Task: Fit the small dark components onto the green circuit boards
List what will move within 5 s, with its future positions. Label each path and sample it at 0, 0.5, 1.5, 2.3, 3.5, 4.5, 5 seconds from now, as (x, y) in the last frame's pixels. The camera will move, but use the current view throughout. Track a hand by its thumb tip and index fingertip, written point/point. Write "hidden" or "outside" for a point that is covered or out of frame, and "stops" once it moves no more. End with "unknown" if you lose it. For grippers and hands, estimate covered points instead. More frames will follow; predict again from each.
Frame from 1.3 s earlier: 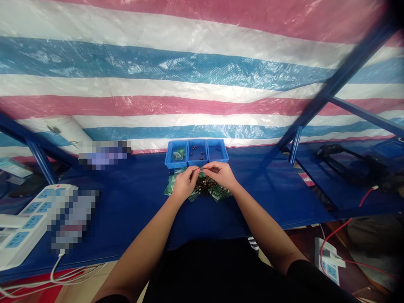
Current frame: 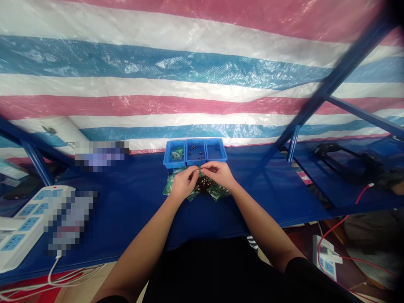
small dark component: hidden hidden hidden (219, 170) (201, 168) stops
right hand: (203, 171)/(202, 168) (203, 170)/(202, 167) (230, 161)/(229, 164) (221, 172)/(220, 170) (203, 172)/(200, 170) stops

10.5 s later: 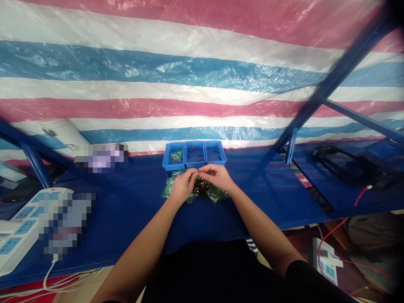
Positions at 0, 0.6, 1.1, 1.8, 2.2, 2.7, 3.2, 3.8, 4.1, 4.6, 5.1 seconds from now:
small dark component: (199, 172) (200, 171) (205, 167) (211, 165) hidden hidden hidden hidden hidden hidden hidden
small dark component: hidden hidden hidden hidden (215, 171) (213, 169) (215, 169) (202, 172) stops
right hand: (201, 175)/(199, 171) (202, 175)/(200, 170) (206, 169)/(205, 167) (213, 167)/(211, 167) (216, 172)/(215, 172) (214, 169)/(214, 169) (216, 169)/(215, 170) (202, 174)/(203, 173) (203, 171)/(202, 169) (202, 174)/(199, 171) (203, 175)/(201, 171)

